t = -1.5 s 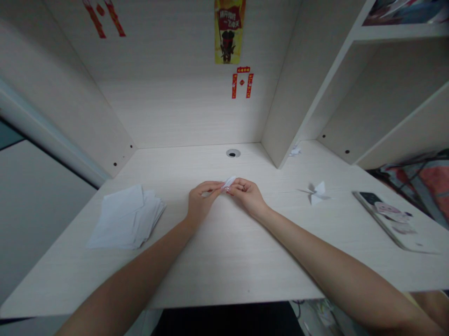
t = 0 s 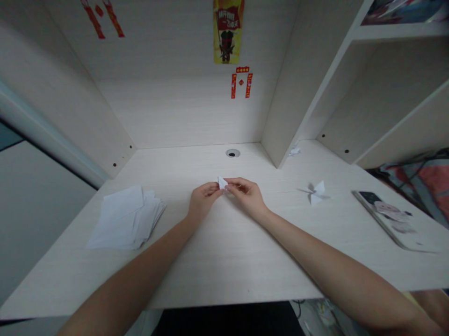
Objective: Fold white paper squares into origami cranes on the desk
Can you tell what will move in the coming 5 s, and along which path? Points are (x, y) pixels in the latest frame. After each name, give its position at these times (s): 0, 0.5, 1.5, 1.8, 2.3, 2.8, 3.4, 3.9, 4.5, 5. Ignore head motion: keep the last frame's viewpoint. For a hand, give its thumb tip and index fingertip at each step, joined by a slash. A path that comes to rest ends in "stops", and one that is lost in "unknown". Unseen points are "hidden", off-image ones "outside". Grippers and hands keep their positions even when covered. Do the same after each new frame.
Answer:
left hand: (226, 190)/(224, 187) (225, 191)/(220, 177) (217, 184)/(218, 189) (217, 186)/(217, 191) (217, 185)/(217, 188) (219, 186)/(219, 185) (218, 185)/(218, 186) (219, 185)/(218, 186) (221, 186)/(220, 189) (221, 186)/(221, 190)
right hand: (227, 187)/(224, 181) (225, 190)/(223, 188) (224, 191)/(224, 187) (225, 190)/(224, 189) (224, 190)/(224, 191) (224, 191)/(224, 193) (226, 188)/(225, 193) (228, 186)/(226, 188) (229, 184)/(228, 185) (230, 184)/(228, 184)

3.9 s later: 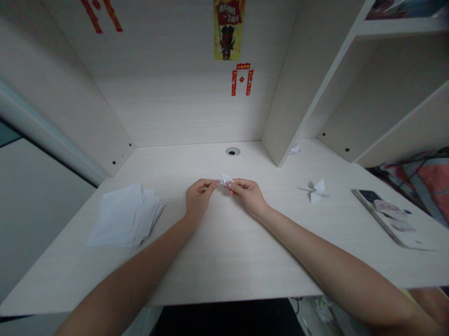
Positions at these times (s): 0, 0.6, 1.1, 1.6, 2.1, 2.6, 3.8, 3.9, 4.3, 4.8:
left hand: (219, 183)/(218, 184) (221, 183)/(220, 187) (221, 184)/(221, 188) (212, 179)/(213, 179) (226, 188)/(225, 191) (225, 187)/(222, 193) (227, 192)/(224, 196) (229, 193)/(224, 196) (228, 190)/(221, 198) (225, 187)/(217, 197)
right hand: (227, 184)/(225, 186) (229, 182)/(227, 183) (230, 182)/(228, 182) (228, 183)/(228, 180) (224, 188)/(226, 187) (227, 184)/(226, 182) (231, 180)/(228, 181) (232, 181)/(229, 182) (233, 180)/(231, 183) (235, 177)/(234, 180)

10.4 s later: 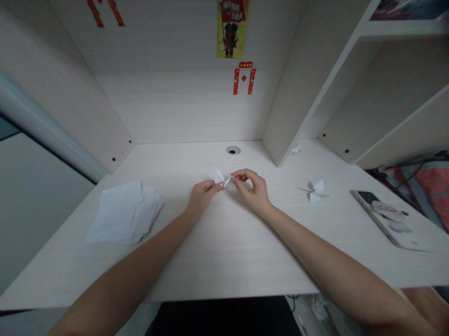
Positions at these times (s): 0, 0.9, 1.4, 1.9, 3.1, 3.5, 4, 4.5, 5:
left hand: (224, 185)/(222, 193) (226, 186)/(223, 191) (219, 183)/(217, 184) (216, 182)/(216, 183) (219, 183)/(219, 187) (219, 184)/(218, 188) (219, 184)/(217, 188) (219, 184)/(216, 188) (222, 185)/(222, 191)
right hand: (235, 179)/(232, 177) (235, 179)/(231, 177) (233, 179)/(229, 180) (230, 182)/(230, 187) (232, 180)/(232, 179) stops

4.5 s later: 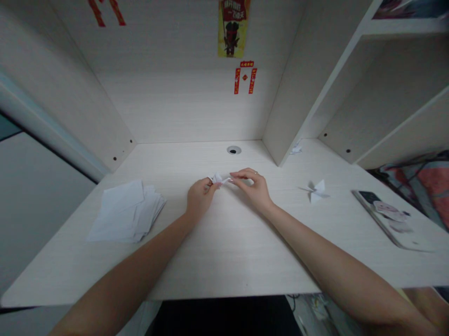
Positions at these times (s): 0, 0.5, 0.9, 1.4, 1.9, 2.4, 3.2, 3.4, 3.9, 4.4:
left hand: (220, 184)/(217, 188) (223, 184)/(222, 190) (225, 186)/(223, 194) (225, 186)/(222, 194) (226, 186)/(223, 194) (228, 187)/(225, 195) (222, 185)/(221, 192) (222, 185)/(221, 192) (217, 179)/(218, 177) (218, 179)/(218, 179)
right hand: (231, 181)/(231, 176) (233, 178)/(232, 179) (233, 178)/(233, 178) (239, 172)/(234, 175) (232, 179)/(231, 180) (233, 178)/(234, 179) (225, 187)/(224, 188) (226, 187)/(223, 190) (227, 184)/(227, 190) (227, 184)/(233, 190)

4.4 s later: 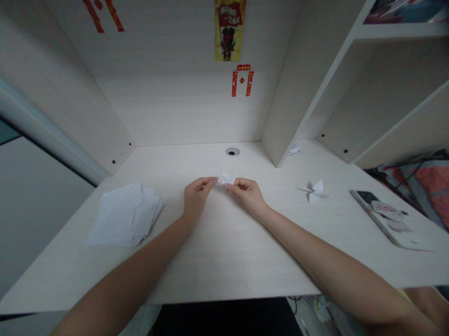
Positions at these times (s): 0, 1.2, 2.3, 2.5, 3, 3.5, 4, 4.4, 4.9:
left hand: (216, 181)/(217, 181) (217, 181)/(219, 189) (213, 178)/(216, 184) (215, 178)/(219, 185) (217, 181)/(223, 182) (218, 183)/(223, 182) (223, 187)/(226, 187) stops
right hand: (225, 186)/(232, 192) (228, 183)/(232, 189) (230, 180)/(231, 187) (233, 179)/(231, 180) (233, 182)/(226, 175) (226, 185)/(225, 178) (229, 182)/(224, 183) (228, 187)/(222, 181) (231, 180)/(229, 184)

